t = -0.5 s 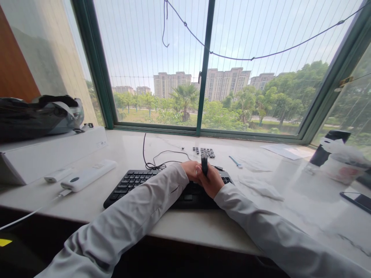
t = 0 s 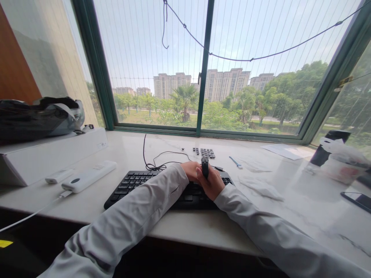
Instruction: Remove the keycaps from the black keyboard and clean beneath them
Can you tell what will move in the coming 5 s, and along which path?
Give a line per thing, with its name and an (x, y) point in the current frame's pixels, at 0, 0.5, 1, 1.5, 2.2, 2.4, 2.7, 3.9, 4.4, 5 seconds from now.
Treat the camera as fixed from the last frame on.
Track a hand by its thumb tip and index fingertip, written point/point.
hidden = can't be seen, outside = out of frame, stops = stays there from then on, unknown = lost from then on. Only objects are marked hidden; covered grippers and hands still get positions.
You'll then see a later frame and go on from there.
black keycap puller: (205, 167) (212, 160) (217, 155) (213, 158) (224, 154) (224, 152) (225, 148) (224, 151) (237, 146) (227, 152)
black keycap: hidden hidden (205, 159) (195, 155) (193, 151) (193, 152) (192, 152) (192, 153) hidden hidden

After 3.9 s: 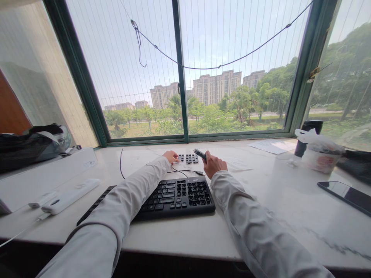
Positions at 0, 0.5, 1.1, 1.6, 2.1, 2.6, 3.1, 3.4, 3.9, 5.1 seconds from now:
black keycap puller: (201, 155) (208, 149) (192, 157) (200, 154) (183, 167) (182, 170) (180, 171) (176, 172) stops
left hand: (180, 162)/(179, 158) (181, 158)/(180, 157) (188, 171)/(190, 175) (183, 181)/(181, 186) (178, 178)/(175, 180) stops
right hand: (203, 159)/(206, 158) (200, 147)/(201, 154) (191, 152)/(186, 159) (192, 149)/(196, 157) (172, 166)/(183, 175) (170, 170)/(177, 176) (170, 170)/(176, 176) (168, 173)/(172, 177) stops

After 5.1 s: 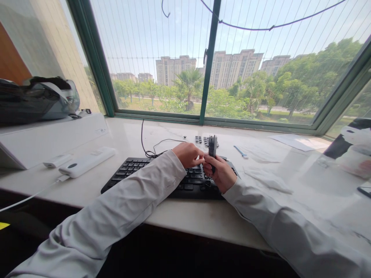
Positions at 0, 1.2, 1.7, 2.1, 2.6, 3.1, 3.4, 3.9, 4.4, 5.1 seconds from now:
black keycap puller: (212, 153) (210, 156) (211, 156) (211, 158) (231, 139) (221, 145) (221, 145) (221, 145) (224, 146) (223, 147)
black keycap: hidden hidden hidden hidden (210, 150) (208, 149) (209, 150) (207, 151) (195, 142) (196, 142)
right hand: (203, 155)/(205, 160) (200, 161)/(204, 170) (200, 162)/(206, 171) (200, 163)/(206, 173) (220, 142)/(221, 148) (210, 151)/(210, 152) (210, 151)/(211, 152) (214, 149)/(212, 153) (228, 151)/(228, 151) (228, 152)/(229, 152)

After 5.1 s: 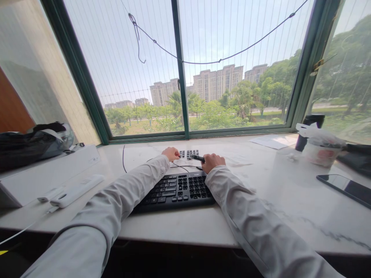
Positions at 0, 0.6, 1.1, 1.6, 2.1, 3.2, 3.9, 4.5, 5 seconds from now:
black keycap puller: (199, 158) (198, 159) (198, 159) (200, 155) (201, 146) (190, 159) (192, 161) (194, 163) (194, 164)
black keyboard: (156, 193) (156, 193) (156, 193) (156, 193) (156, 193) (156, 193) (149, 196) (149, 192) (145, 191)
left hand: (179, 160)/(179, 157) (180, 159)/(180, 157) (179, 159)/(179, 157) (181, 154)/(180, 153) (182, 171)/(181, 173) (176, 204)/(179, 193) (180, 213)/(181, 190) (182, 206)/(180, 185) (187, 188)/(187, 186)
right hand: (203, 162)/(205, 161) (202, 162)/(205, 161) (202, 162)/(205, 162) (202, 158)/(204, 158) (191, 146)/(194, 153) (182, 156)/(187, 165) (183, 157)/(190, 168) (185, 156)/(190, 167) (184, 159)/(190, 168)

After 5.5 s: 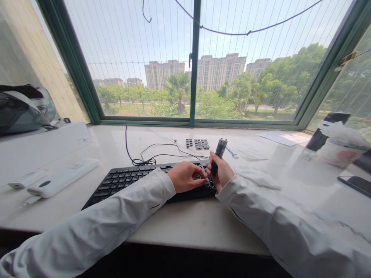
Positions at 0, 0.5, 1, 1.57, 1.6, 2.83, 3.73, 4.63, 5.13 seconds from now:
black keycap puller: (219, 155) (216, 157) (211, 158) (214, 161) (214, 162) hidden (228, 147) (228, 147) (215, 146)
black keycap: hidden hidden hidden hidden hidden hidden (205, 170) (204, 167) (196, 152)
left hand: (207, 183)/(203, 181) (201, 184)/(200, 183) (204, 190)/(200, 184) (208, 190)/(203, 183) (208, 190)/(203, 183) (210, 185)/(208, 182) (211, 176)/(207, 168) (210, 171)/(205, 165) (202, 156)/(196, 150)
right hand: (208, 149)/(211, 160) (205, 153)/(210, 162) (200, 161)/(205, 172) (203, 164)/(208, 175) (203, 164)/(208, 176) unknown

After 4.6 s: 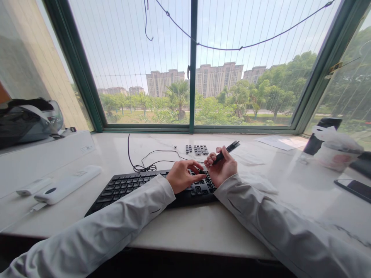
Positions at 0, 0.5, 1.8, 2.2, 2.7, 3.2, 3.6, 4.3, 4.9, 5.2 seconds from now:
black keycap puller: (225, 153) (212, 152) (214, 150) (211, 152) (209, 153) (206, 156) (212, 156) (219, 157) stops
black keycap: (202, 172) (194, 158) (197, 154) (196, 157) (196, 158) (195, 162) (190, 162) (190, 150) (191, 153) (190, 153)
left hand: (208, 177)/(204, 171) (200, 162)/(194, 157) (197, 157)/(196, 153) (197, 158)/(195, 155) (197, 161)/(196, 157) (195, 165)/(197, 158) (191, 164)/(191, 160) (190, 153)/(189, 151) (190, 154)/(192, 151) (191, 154)/(192, 151)
right hand: (223, 145)/(220, 153) (200, 151)/(200, 157) (199, 154)/(195, 153) (197, 158)/(197, 160) (197, 158)/(197, 162) (196, 161)/(198, 164) (216, 160)/(216, 158) (224, 163)/(224, 160) stops

